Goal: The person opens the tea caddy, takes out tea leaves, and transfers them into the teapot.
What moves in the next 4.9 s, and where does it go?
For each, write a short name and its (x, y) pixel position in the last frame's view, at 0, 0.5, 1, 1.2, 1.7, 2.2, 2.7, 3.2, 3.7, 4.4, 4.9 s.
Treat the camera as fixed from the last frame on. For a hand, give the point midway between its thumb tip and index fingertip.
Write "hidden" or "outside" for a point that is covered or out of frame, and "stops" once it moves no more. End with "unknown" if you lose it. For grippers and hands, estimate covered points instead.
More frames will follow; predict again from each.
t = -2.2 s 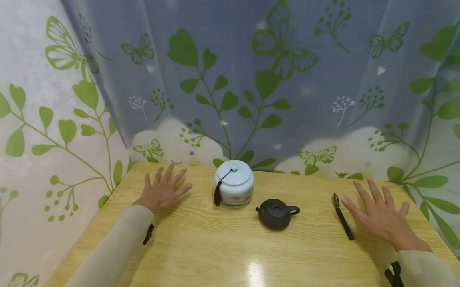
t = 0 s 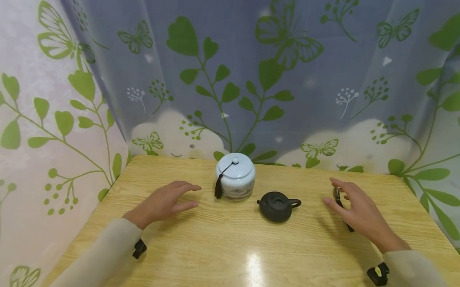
black teapot lid: (275, 202) (275, 202) (275, 202) (275, 202) (275, 202) (275, 202) (275, 201) (275, 201) (279, 204) (281, 233) (281, 243)
left hand: (202, 194) (217, 198) (236, 200) (243, 200) (256, 198) (261, 199) stops
right hand: (322, 186) (311, 187) (300, 188) (294, 189) (282, 192) (275, 195) (274, 196) (274, 195) (278, 201) (279, 226) (278, 236)

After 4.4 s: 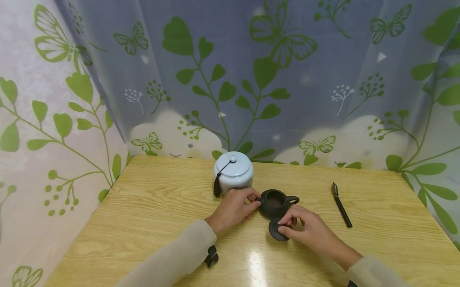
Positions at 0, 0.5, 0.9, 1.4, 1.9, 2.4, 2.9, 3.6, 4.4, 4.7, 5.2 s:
black teapot lid: (279, 230) (279, 240) stops
left hand: (260, 199) (260, 199) (259, 199) (256, 196) (243, 192) (221, 179) (210, 169) (215, 167) (225, 168) stops
right hand: (277, 223) (276, 233) (276, 235) (275, 225) (270, 201) (260, 183) (253, 170) (239, 160) (231, 159) stops

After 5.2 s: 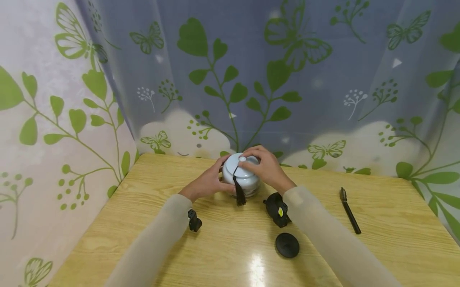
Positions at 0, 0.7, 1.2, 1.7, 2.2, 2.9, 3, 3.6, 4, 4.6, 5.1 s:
pale blue tea caddy lid with tassel: (242, 165) (241, 165) (241, 165) (242, 164) (239, 147) (240, 189) (240, 196) (239, 226) (238, 231) stops
right hand: (239, 160) (239, 160) (239, 160) (239, 160) (238, 146) (238, 185) (238, 191) (236, 218) (236, 224) (234, 224) (249, 207)

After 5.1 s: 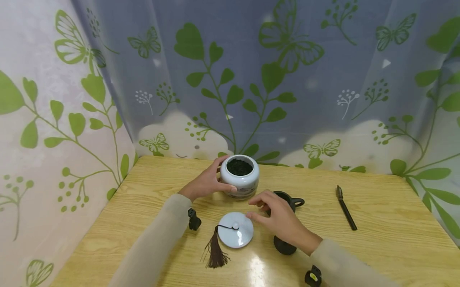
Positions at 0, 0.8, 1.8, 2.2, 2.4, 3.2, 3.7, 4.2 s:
right hand: (247, 206) (288, 192) (330, 196) (334, 201) (334, 202) (335, 203) stops

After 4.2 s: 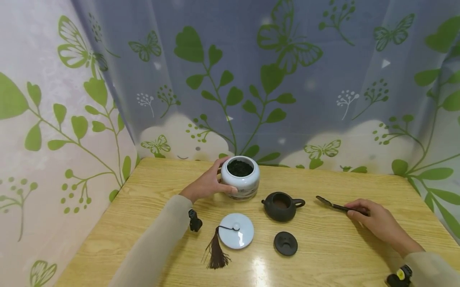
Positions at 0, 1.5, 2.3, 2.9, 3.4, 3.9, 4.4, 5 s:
dark wooden tea scoop: (343, 208) (317, 172) (284, 160) (260, 161) (256, 164) (254, 163) (251, 159) (253, 160)
right hand: (339, 205) (318, 170) (288, 155) (264, 157) (260, 159) (256, 157) (253, 152) (252, 152)

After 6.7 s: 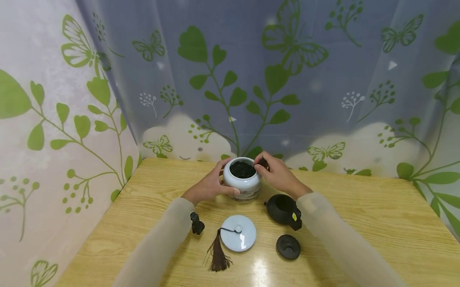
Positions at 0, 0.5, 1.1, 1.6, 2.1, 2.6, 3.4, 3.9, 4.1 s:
dark wooden tea scoop: (259, 163) (259, 163) (259, 165) (264, 162) (271, 163) (287, 168) (308, 183) (310, 195) (309, 196)
right hand: (253, 164) (254, 163) (262, 159) (269, 156) (278, 157) (293, 162) (313, 177) (315, 187) (313, 189)

